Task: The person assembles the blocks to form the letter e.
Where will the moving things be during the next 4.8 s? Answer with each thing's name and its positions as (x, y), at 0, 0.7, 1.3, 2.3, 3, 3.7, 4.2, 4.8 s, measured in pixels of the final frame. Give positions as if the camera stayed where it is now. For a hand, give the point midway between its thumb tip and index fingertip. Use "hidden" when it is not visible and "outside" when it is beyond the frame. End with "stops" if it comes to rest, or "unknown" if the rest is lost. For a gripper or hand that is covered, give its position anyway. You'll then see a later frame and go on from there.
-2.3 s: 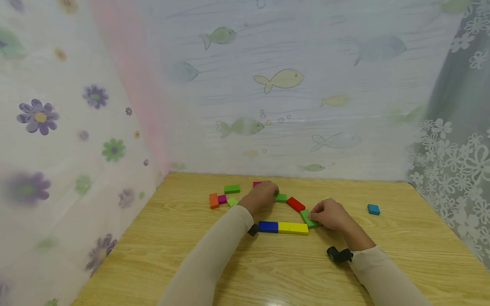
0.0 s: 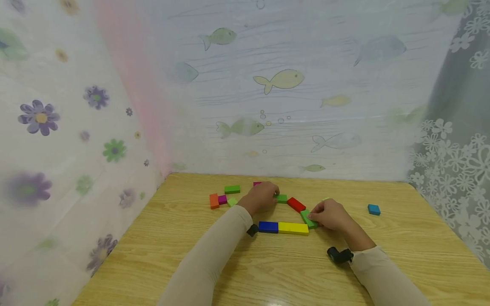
long magenta block: (257, 184) (257, 184) (263, 185) (265, 186) (263, 190) (262, 197) stops
left hand: (274, 197) (263, 182) (258, 188) (260, 187) (259, 193) (258, 200) stops

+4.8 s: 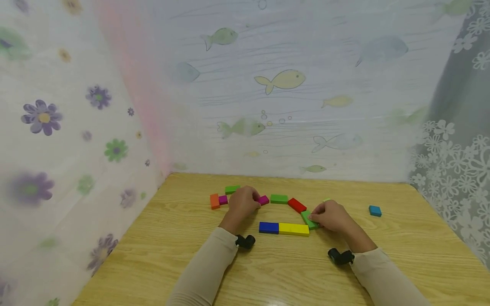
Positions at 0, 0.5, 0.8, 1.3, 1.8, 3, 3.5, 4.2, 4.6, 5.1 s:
light blue block: (249, 207) (249, 207) (249, 207) (249, 207) (249, 207) (249, 207) (249, 207) (244, 205) (238, 206) (237, 207)
left hand: (257, 203) (258, 203) (258, 202) (258, 203) (258, 203) (258, 198) (244, 193) (245, 205) (239, 206) (234, 207)

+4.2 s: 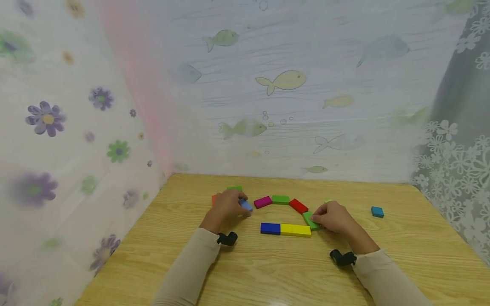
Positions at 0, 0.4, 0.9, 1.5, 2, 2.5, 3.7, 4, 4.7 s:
left hand: (246, 206) (240, 207) (236, 207) (238, 209) (240, 207) (241, 210) (243, 215) stops

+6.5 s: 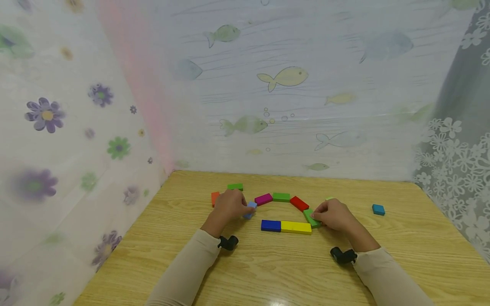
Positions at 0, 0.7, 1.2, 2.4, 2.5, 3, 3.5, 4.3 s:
small magenta square block: hidden (223, 197) (223, 197) (223, 197) (223, 197) (223, 197) (224, 197) (233, 200)
left hand: (247, 213) (253, 201) (256, 201) (256, 198) (252, 195) (222, 192) (224, 196) (233, 202)

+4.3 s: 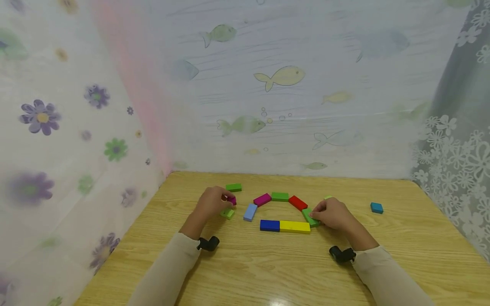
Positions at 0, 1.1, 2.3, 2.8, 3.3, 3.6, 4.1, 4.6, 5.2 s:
small magenta square block: (231, 200) (255, 219) (256, 223) stops
left hand: (232, 202) (253, 221) (254, 225) (254, 226) (254, 226) (254, 226) (240, 209) (226, 207) (224, 212)

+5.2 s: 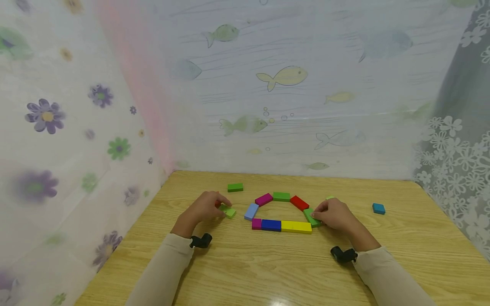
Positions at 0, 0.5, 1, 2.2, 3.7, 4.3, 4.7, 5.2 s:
lime green block: (228, 211) (231, 212) (234, 213) (238, 227) (246, 228) stops
left hand: (226, 211) (228, 213) (231, 215) (235, 224) (242, 223) (242, 223) (242, 223) (237, 215)

